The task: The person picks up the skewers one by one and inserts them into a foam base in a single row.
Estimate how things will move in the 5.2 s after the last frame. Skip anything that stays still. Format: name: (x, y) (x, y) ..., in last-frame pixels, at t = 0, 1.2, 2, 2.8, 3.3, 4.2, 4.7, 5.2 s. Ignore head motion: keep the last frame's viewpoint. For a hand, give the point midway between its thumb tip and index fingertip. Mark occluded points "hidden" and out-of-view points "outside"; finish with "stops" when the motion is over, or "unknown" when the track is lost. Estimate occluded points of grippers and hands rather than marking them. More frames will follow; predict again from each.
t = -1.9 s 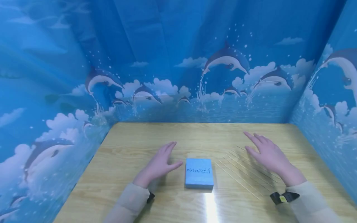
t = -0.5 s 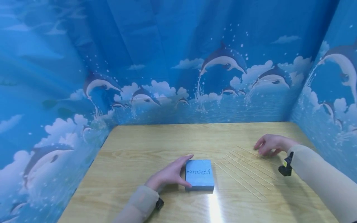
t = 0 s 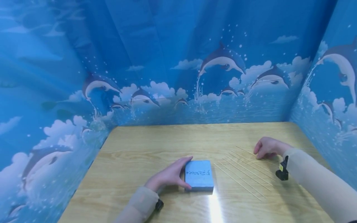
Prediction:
thin wooden skewer: (257, 158) (264, 157) (239, 127) (212, 145) (196, 149) (188, 154) (185, 156) (185, 157)
right hand: (258, 157) (254, 146) (238, 133) (211, 143) (195, 151) (187, 155) (184, 157) (184, 158)

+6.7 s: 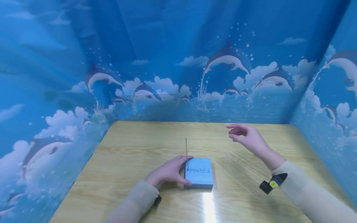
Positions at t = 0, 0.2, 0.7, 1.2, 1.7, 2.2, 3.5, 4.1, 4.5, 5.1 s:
thin wooden skewer: (254, 164) (254, 164) (254, 164) (254, 164) (254, 164) (253, 163) (260, 166) (245, 144) (233, 135) (215, 142)
right hand: (228, 132) (235, 131) (249, 141) (252, 146) (253, 153) (250, 159) (250, 159) (242, 142) (232, 137) (214, 144)

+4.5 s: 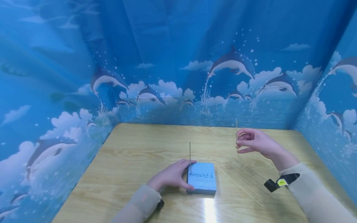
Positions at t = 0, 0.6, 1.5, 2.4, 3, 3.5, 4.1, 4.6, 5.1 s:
thin wooden skewer: (237, 139) (219, 146) (200, 153) (196, 157) stops
right hand: (236, 141) (217, 148) (200, 154) (196, 157) (194, 159) (194, 160) (213, 151) (237, 144) (245, 157)

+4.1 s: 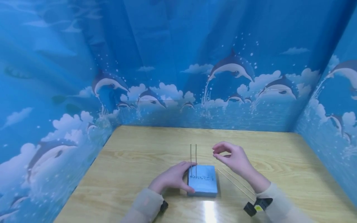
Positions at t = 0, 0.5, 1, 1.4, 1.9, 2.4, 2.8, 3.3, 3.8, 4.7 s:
thin wooden skewer: (258, 176) (258, 176) (258, 176) (258, 176) (258, 176) (256, 178) (257, 178) (264, 177) (258, 166) (237, 142)
right hand: (213, 153) (237, 147) (246, 159) (249, 165) (252, 171) (253, 173) (254, 175) (254, 169) (249, 155) (236, 142)

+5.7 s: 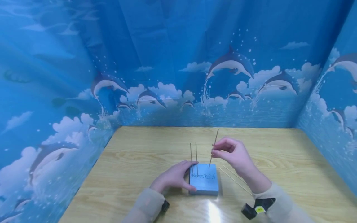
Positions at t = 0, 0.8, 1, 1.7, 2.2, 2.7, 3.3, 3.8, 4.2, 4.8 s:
thin wooden skewer: (214, 148) (202, 156) (203, 155) (202, 158) stops
right hand: (211, 150) (202, 157) (202, 157) (201, 160) (200, 161) (201, 162) (218, 149) (240, 140) (247, 145) (250, 158)

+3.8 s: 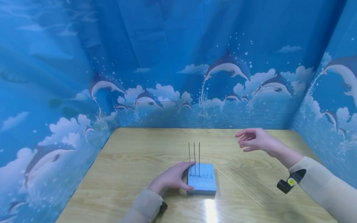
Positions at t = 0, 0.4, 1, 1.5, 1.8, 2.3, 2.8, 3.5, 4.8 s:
thin wooden skewer: (253, 178) (253, 178) (253, 178) (253, 178) (253, 178) (251, 176) (252, 176) (255, 174) (242, 140)
right hand: (237, 141) (244, 145) (247, 159) (246, 167) (245, 170) (245, 173) (247, 173) (247, 169) (242, 145)

